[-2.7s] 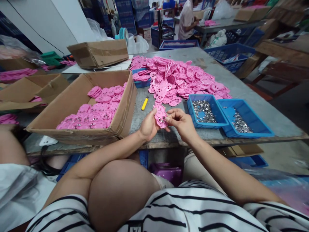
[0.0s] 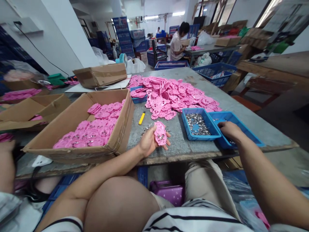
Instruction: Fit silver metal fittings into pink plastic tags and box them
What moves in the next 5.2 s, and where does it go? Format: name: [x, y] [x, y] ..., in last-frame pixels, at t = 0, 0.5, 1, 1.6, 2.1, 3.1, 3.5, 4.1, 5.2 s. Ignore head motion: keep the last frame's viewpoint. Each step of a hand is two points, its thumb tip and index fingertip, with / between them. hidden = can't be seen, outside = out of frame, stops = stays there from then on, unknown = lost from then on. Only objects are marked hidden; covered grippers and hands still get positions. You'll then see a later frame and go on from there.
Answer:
pink plastic tag: [160, 133] [159, 133] [159, 134] [158, 133] [154, 132] stops
small silver metal fitting: hidden hidden hidden [168, 131] [161, 133] [160, 132] [161, 130] [160, 132] [159, 134]
left hand: [157, 125]/[166, 127] [156, 125]/[165, 126] [156, 125]/[164, 127] [167, 136]/[163, 129] [165, 135]/[160, 129] [165, 136]/[159, 129] [164, 133]/[158, 127] [165, 134]/[159, 128] [160, 133]/[158, 128]

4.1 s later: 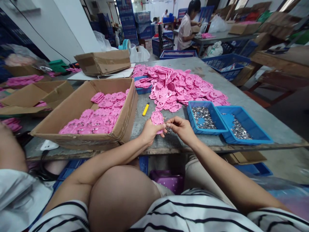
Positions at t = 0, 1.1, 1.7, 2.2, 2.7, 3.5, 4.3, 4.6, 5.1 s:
pink plastic tag: [157, 121] [156, 122] [156, 120] [155, 119] [155, 120] [162, 121] [167, 123] stops
left hand: [171, 125]/[164, 119] [165, 125]/[163, 120] [169, 124]/[162, 117] [168, 123]/[161, 116] [166, 126]/[162, 118] [165, 124]/[165, 118] [169, 125]/[171, 118] stops

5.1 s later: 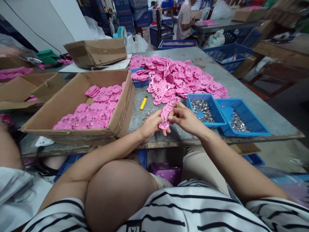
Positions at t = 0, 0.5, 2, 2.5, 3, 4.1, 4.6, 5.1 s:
pink plastic tag: [166, 117] [165, 117] [103, 59] hidden hidden hidden hidden hidden
left hand: [167, 119]/[171, 114] [171, 123]/[169, 115] [101, 60]/[103, 56] [116, 77]/[115, 79] [119, 86]/[116, 86] [158, 97]/[156, 91] [157, 91]/[158, 89] [155, 100]/[160, 96]
right hand: [167, 117]/[172, 121] [167, 118]/[168, 122] [174, 111]/[174, 114] [173, 112]/[174, 116] [174, 112]/[174, 116] [173, 112]/[173, 116] [173, 112]/[173, 115] [174, 111]/[173, 112]

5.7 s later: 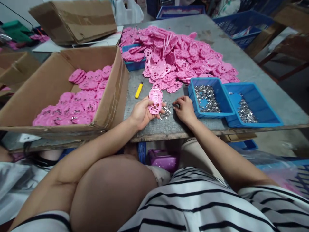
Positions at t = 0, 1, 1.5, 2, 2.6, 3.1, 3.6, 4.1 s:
pink plastic tag: [155, 101] [157, 102] [155, 101] [160, 103] [161, 107] stops
small silver metal fitting: hidden [165, 109] [164, 108] [174, 103] [169, 108] [168, 106] stops
left hand: [154, 102]/[159, 95] [168, 111]/[160, 103] [166, 110]/[158, 102] [163, 109]/[162, 92] [170, 121]/[164, 100] [171, 119]/[164, 97] stops
right hand: [174, 107]/[172, 106] [165, 109]/[168, 113] [161, 106]/[168, 111] [172, 100]/[176, 106] [169, 107]/[172, 112] [168, 105]/[171, 110] stops

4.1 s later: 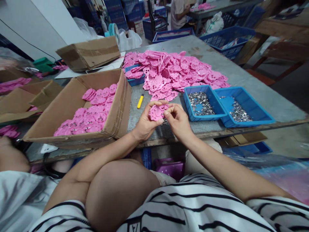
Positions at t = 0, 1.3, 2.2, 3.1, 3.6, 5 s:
pink plastic tag: [158, 113] [159, 117] [158, 117] [158, 116] [162, 114] [149, 111]
small silver metal fitting: hidden hidden hidden hidden [198, 94] [158, 112]
left hand: [167, 122]/[161, 106] [161, 121]/[161, 111] [168, 117]/[165, 107] [167, 116]/[165, 108] [169, 113]/[168, 107] [164, 113]/[157, 107]
right hand: [164, 112]/[166, 115] [198, 105]/[197, 106] [160, 114]/[166, 116] [201, 88]/[204, 92] [197, 95]/[200, 97] [157, 112]/[161, 112]

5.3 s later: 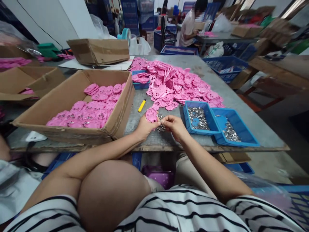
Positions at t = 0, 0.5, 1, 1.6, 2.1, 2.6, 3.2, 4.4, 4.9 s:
pink plastic tag: [152, 117] [155, 120] [156, 117] [157, 116] [157, 117] [159, 116] [159, 119] [160, 122] [154, 119]
left hand: [165, 123]/[159, 114] [151, 110]/[161, 109] [154, 113]/[162, 110] [155, 112]/[162, 104] [156, 113]/[161, 104] [155, 112]/[164, 108] [157, 113]/[163, 109] [168, 123]/[165, 117] [164, 122]/[160, 116]
right hand: [159, 120]/[163, 123] [160, 119]/[163, 124] [162, 118]/[164, 123] [163, 118]/[165, 123] [162, 119]/[163, 122] [178, 110]/[179, 108] [192, 120]/[191, 122] [178, 117]/[175, 118] [163, 125]/[161, 124]

